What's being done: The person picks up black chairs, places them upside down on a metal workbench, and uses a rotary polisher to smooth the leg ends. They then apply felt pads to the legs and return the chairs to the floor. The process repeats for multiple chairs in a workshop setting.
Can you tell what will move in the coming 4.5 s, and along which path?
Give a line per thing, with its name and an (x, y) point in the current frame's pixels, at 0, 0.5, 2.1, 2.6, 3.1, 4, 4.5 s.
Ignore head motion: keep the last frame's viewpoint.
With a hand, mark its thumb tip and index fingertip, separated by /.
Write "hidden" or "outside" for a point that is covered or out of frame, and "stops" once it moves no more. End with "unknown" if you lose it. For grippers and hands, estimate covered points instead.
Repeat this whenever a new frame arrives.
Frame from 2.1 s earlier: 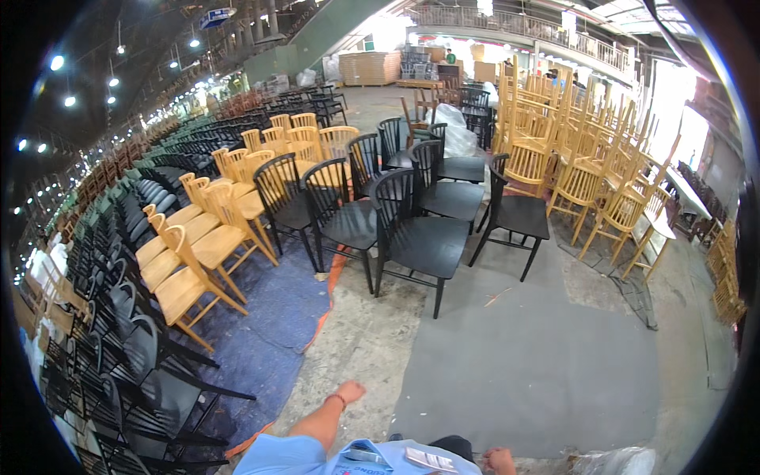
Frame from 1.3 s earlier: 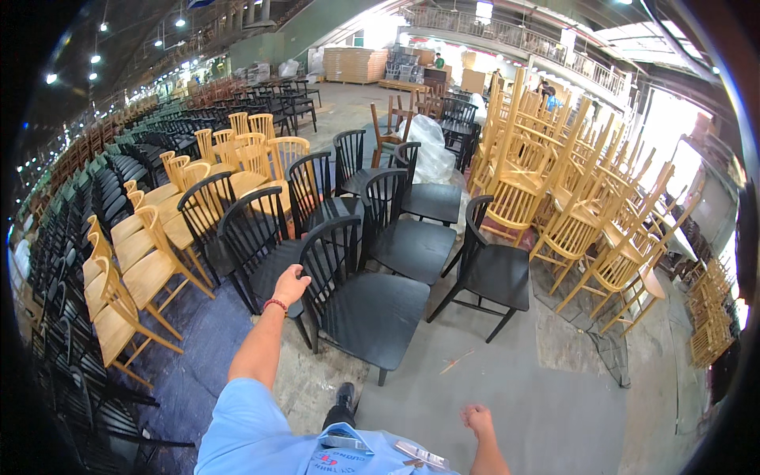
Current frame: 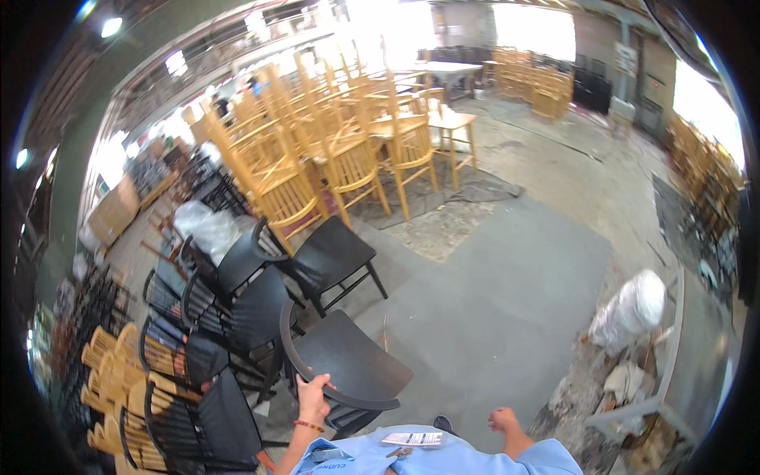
black spindle-back chair: (342, 366) (383, 367) hidden hidden (732, 312) (729, 318) (731, 300)
left hand: (327, 375)/(311, 366) (362, 347)/(361, 343) unknown
right hand: (490, 416)/(488, 416) outside unknown

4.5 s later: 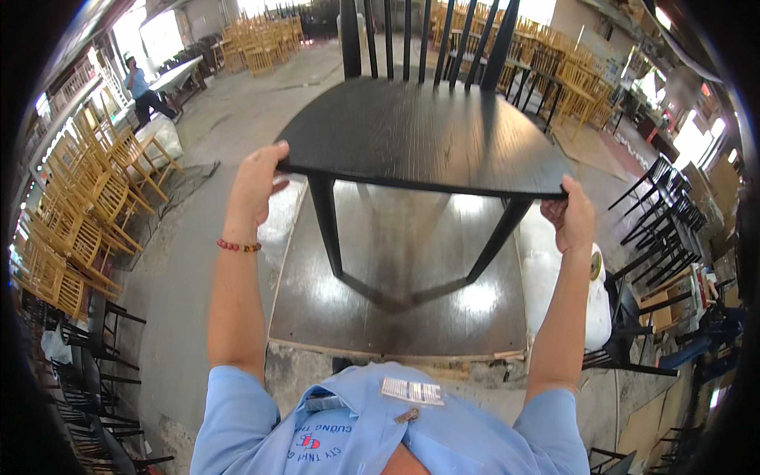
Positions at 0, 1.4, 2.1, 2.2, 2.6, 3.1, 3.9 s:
black spindle-back chair: (418, 140) (351, 131) (466, 190) (514, 194) (556, 180) (512, 155) (440, 129)
left hand: (280, 142)/(286, 152) (265, 133)/(268, 137) (267, 109)/(284, 103) (267, 97)/(284, 92) (305, 67)/(316, 69) (312, 67)/(325, 69) (309, 68)/(318, 68)
right hand: (568, 176)/(558, 183) (515, 385)/(510, 381) (460, 268)/(465, 273) (441, 278)/(445, 284) (430, 267)/(434, 270) (434, 255)/(436, 259) (438, 248)/(442, 252)

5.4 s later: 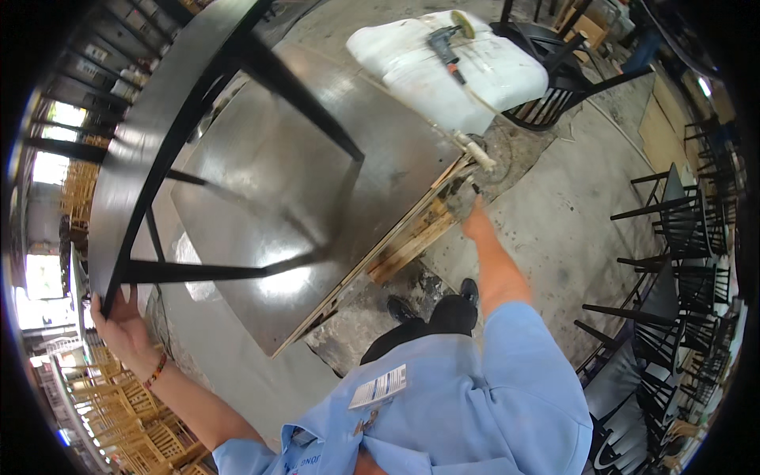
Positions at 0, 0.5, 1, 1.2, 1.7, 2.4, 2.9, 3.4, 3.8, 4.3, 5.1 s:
black spindle-back chair: (154, 137) (173, 103) stops
black spindle-back chair: (556, 69) (556, 69) (556, 69) (556, 69) (549, 48) (593, 37) (631, 64) (683, 98) (689, 130) (687, 140) hidden
left hand: (93, 298)/(97, 285) (168, 215)/(167, 210) (617, 146)/(610, 141) (631, 101)/(620, 82) (620, 67)/(617, 64) unknown
right hand: (465, 222)/(478, 196) (531, 253)/(531, 251) (617, 222)/(612, 222) (622, 214)/(617, 215) (634, 182)/(631, 183) (651, 98)/(638, 103) (696, 102)/(693, 101) (699, 89)/(697, 89) (695, 124)/(696, 128) (690, 142)/(692, 149) (638, 102)/(635, 102)

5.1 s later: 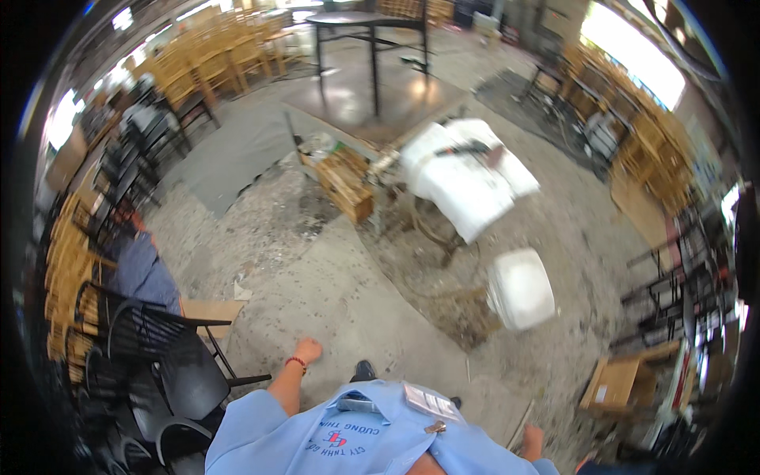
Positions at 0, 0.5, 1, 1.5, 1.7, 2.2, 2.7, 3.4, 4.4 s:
black spindle-back chair: (370, 24) (370, 24) (370, 24) (377, 15) (381, 13) (369, 21) (331, 19) (324, 71) (471, 247)
left hand: (323, 341)/(321, 343) (301, 252)/(301, 252) (274, 278)/(271, 282) (215, 186)/(215, 187) (254, 104)/(255, 107) (300, 11)/(301, 11) (283, 53)/(288, 51) (311, 19)/(326, 23) (647, 130)/(635, 137)
right hand: (521, 426)/(521, 426) (403, 225)/(405, 229) (401, 20)/(407, 33) (416, 18)/(416, 21) (415, 19)/(416, 20) (374, 34)/(392, 28) outside (239, 34)/(329, 27) (353, 385)/(357, 382)

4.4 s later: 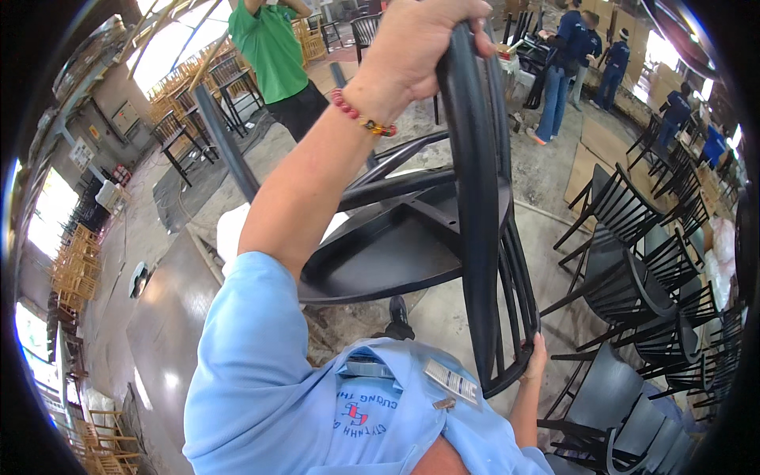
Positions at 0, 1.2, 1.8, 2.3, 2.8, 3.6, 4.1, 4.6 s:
black spindle-back chair: (404, 237) (397, 190) (393, 183) (395, 192) stops
rotary polisher with yellow disc: (258, 228) (258, 228) (258, 228) (258, 228) (260, 232) (255, 172) (432, 130) (517, 259)
left hand: (473, 4)/(471, 18) (371, 165)/(364, 167) (337, 154)/(333, 158) (358, 213)/(351, 210) (264, 256)/(257, 254) (260, 210)/(264, 199) (437, 221)/(432, 182) (337, 192)/(331, 186)
right hand: (536, 330)/(530, 328) (503, 123)/(506, 125) (457, 111)/(462, 113) (476, 170)/(478, 168) (478, 242)/(485, 241) (409, 182)/(411, 170) (436, 144)/(447, 119) (515, 277)/(522, 262)

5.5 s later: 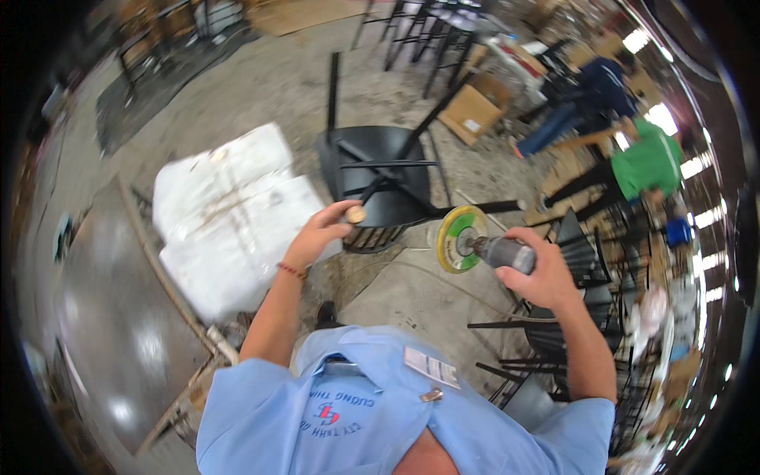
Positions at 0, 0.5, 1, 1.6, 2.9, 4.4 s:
rotary polisher with yellow disc: (489, 247) (357, 224) (397, 215) (392, 210) (386, 216) (490, 203)
left hand: (351, 224)/(359, 206) (375, 224)/(369, 214) (377, 229)/(372, 217) (379, 227)/(373, 214) (375, 229)/(369, 217) (364, 223)/(365, 217)
right hand: (500, 275)/(507, 239) (378, 240)/(381, 208) (419, 208)/(421, 202) (406, 238)/(423, 199) (401, 228)/(413, 198) (495, 223)/(507, 204)

